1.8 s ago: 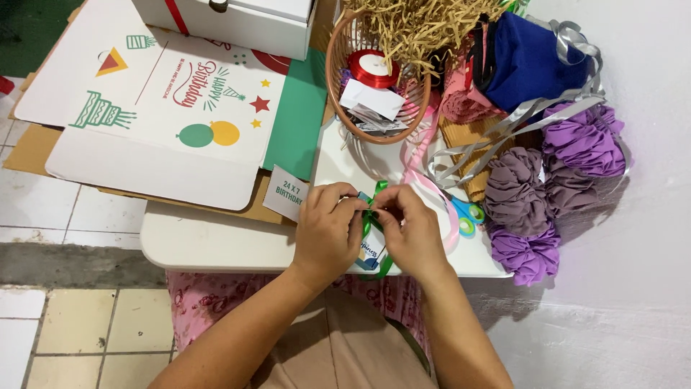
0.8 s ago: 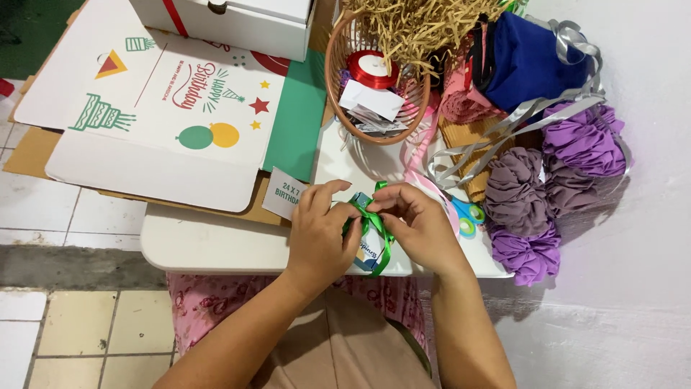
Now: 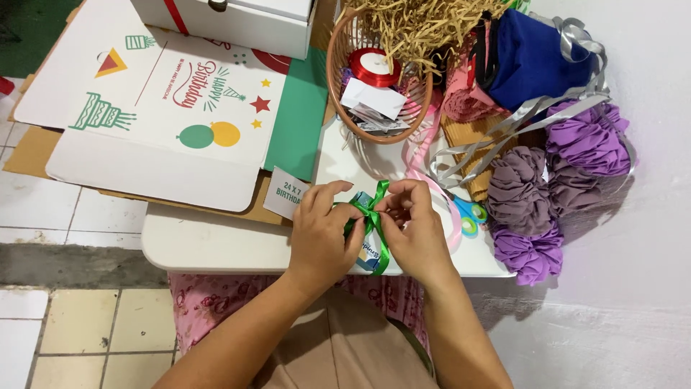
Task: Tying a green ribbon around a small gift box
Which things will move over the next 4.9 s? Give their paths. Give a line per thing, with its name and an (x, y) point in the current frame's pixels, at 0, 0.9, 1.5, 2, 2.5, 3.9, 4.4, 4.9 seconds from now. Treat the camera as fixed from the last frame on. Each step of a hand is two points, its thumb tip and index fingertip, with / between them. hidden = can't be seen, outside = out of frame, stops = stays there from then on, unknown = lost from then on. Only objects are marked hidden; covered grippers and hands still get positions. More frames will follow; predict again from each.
left hand: (358, 220)/(357, 220) (330, 230)/(330, 233) (354, 207)/(349, 203) (334, 201)/(354, 181) (373, 239)/(363, 198) (358, 234)/(356, 229) (369, 234)/(361, 235) (374, 239)/(379, 238)
right hand: (383, 217)/(392, 192) (403, 200)/(399, 199) (399, 208)/(388, 201) (395, 205)/(372, 185) (405, 181)/(411, 176) (374, 242)/(362, 242) (381, 234)/(383, 230) (388, 241)/(386, 240)

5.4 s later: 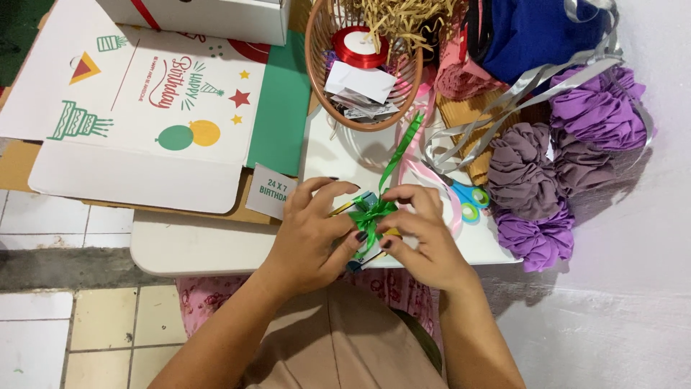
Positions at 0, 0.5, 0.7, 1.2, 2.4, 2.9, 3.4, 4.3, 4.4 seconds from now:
green satin ribbon: (369, 218) (381, 216) (381, 215) (373, 215) (349, 224) (350, 221) (358, 219) (373, 218) (373, 219)
left hand: (361, 231)/(351, 234) (368, 216)/(372, 211) (370, 214)/(374, 217) (370, 229)/(370, 203) (362, 224)/(343, 204) (363, 217)/(358, 223) (362, 217)/(359, 220) (357, 220)/(367, 212) (357, 222)/(367, 213)
right hand: (378, 240)/(379, 232) (395, 222)/(390, 216) (392, 223)/(387, 223) (425, 199)/(416, 197) (353, 220)/(355, 216) (352, 215)/(354, 213) (339, 198)/(338, 193) (409, 348)/(384, 353) (412, 307)/(391, 304)

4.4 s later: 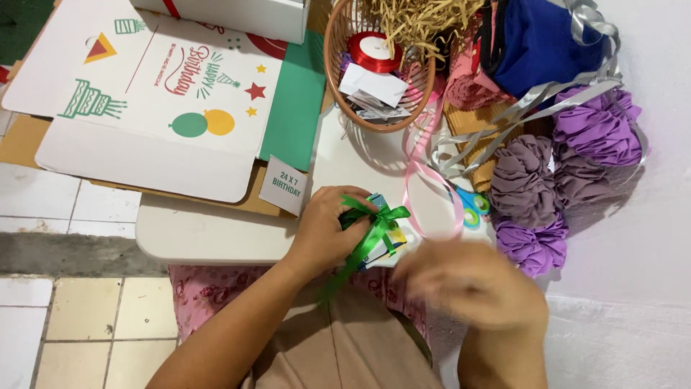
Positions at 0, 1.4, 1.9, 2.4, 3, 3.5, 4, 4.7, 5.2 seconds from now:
green satin ribbon: (382, 217) (381, 216) (378, 220) (358, 222) (383, 223) (386, 219) (389, 216) (385, 215) (377, 213)
left hand: (366, 219)/(376, 211) (362, 221)/(377, 201) (375, 267)/(350, 192) (365, 277)/(350, 197) (368, 234)/(374, 213) (382, 251)/(388, 239) (378, 219)/(382, 214) (379, 223)/(375, 220) (377, 220)/(371, 217)
right hand: (430, 297)/(408, 295) (390, 255)/(384, 253) (426, 241)/(422, 235) (369, 249)/(365, 250) (411, 230)/(396, 227) (396, 202)/(388, 194) (416, 191)/(415, 186) (392, 198)/(382, 197) (385, 197)/(377, 184)

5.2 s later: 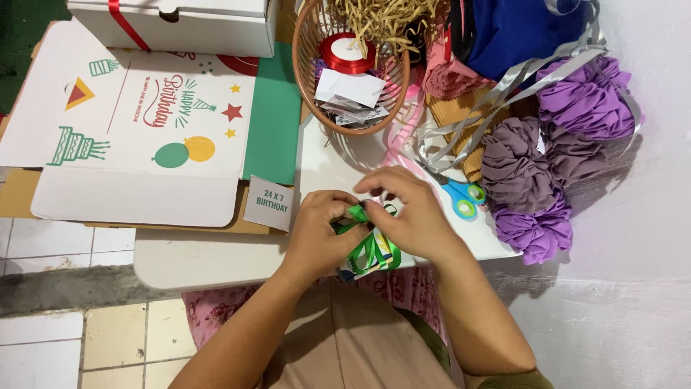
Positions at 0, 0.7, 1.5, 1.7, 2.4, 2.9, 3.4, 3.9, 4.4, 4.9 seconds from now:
left hand: (366, 225)/(360, 223) (344, 219)/(349, 212) (355, 222)/(358, 223) (353, 223)/(357, 220) (360, 225)/(348, 217) (333, 219)/(348, 218) (370, 252)/(376, 254) (357, 262)/(343, 260) (364, 220)/(363, 217) (354, 220)/(354, 227)
right hand: (368, 203)/(357, 191) (386, 220)/(382, 215) (380, 215)/(374, 216) (370, 214)/(368, 214) (384, 219)/(381, 182) (388, 215)/(369, 197) (378, 214)/(373, 210) (380, 209)/(374, 212) (379, 213)/(372, 211) (383, 215)/(376, 218)

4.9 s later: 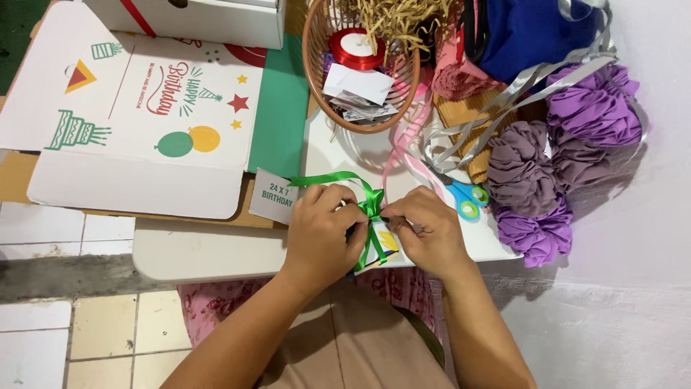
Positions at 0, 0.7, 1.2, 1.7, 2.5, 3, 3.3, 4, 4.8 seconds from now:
small patterned gift box: (366, 238) (362, 243) (358, 241) (366, 246) (381, 234) (351, 238) stops
green satin ribbon: (371, 216) (362, 219) (362, 230) (360, 224) (378, 223) (345, 225) (353, 223) (344, 229) (342, 235)
left hand: (361, 217)/(361, 224) (346, 213)/(351, 211) (349, 260)/(342, 226) (383, 283)/(343, 230) (341, 362)/(345, 312) (340, 239)/(325, 191) (341, 235)/(342, 222) (342, 238)/(338, 227) (319, 256)/(315, 220)
right hand: (390, 213)/(383, 216) (361, 194)/(349, 175) (370, 230)/(372, 218) (371, 223)/(372, 215) (404, 263)/(395, 198) (379, 255)/(366, 192) (370, 221)/(363, 209) (348, 227)/(346, 224) (371, 219)/(342, 224)

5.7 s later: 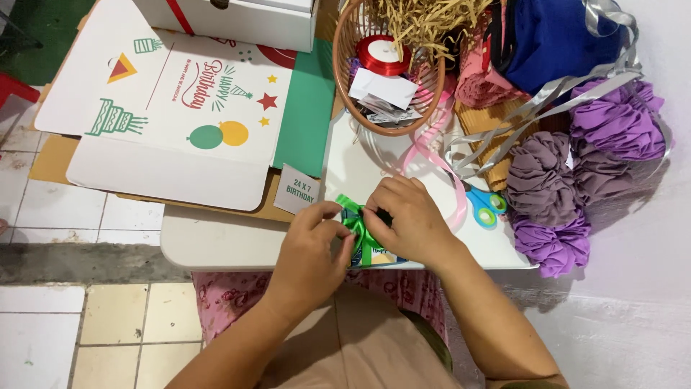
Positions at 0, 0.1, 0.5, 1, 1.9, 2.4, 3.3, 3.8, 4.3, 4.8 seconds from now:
small patterned gift box: (370, 238) (370, 237) (373, 236) (375, 235) (375, 237) (373, 235) (380, 234) (377, 236) (365, 239) (379, 224)
green satin ribbon: (360, 226) (359, 226) (364, 219) (369, 220) (374, 222) (364, 221) (369, 222) (371, 220) (364, 230) (387, 211)
left hand: (348, 235)/(345, 237) (354, 242)/(350, 241) (347, 211)/(360, 209) (345, 217)/(356, 222) (349, 212)/(359, 224) (323, 221)/(341, 208) (383, 269)/(350, 214) (386, 264)/(355, 196) (346, 268)/(340, 216) (357, 270)/(339, 186)
right hand: (364, 211)/(371, 214) (364, 211)/(369, 214) (389, 229)/(393, 229) (396, 212)/(395, 208) (391, 201)/(384, 191) (412, 217)/(410, 214) (378, 234)/(381, 215) (391, 226)/(377, 222) (404, 222)/(407, 190) (399, 229)/(404, 185)

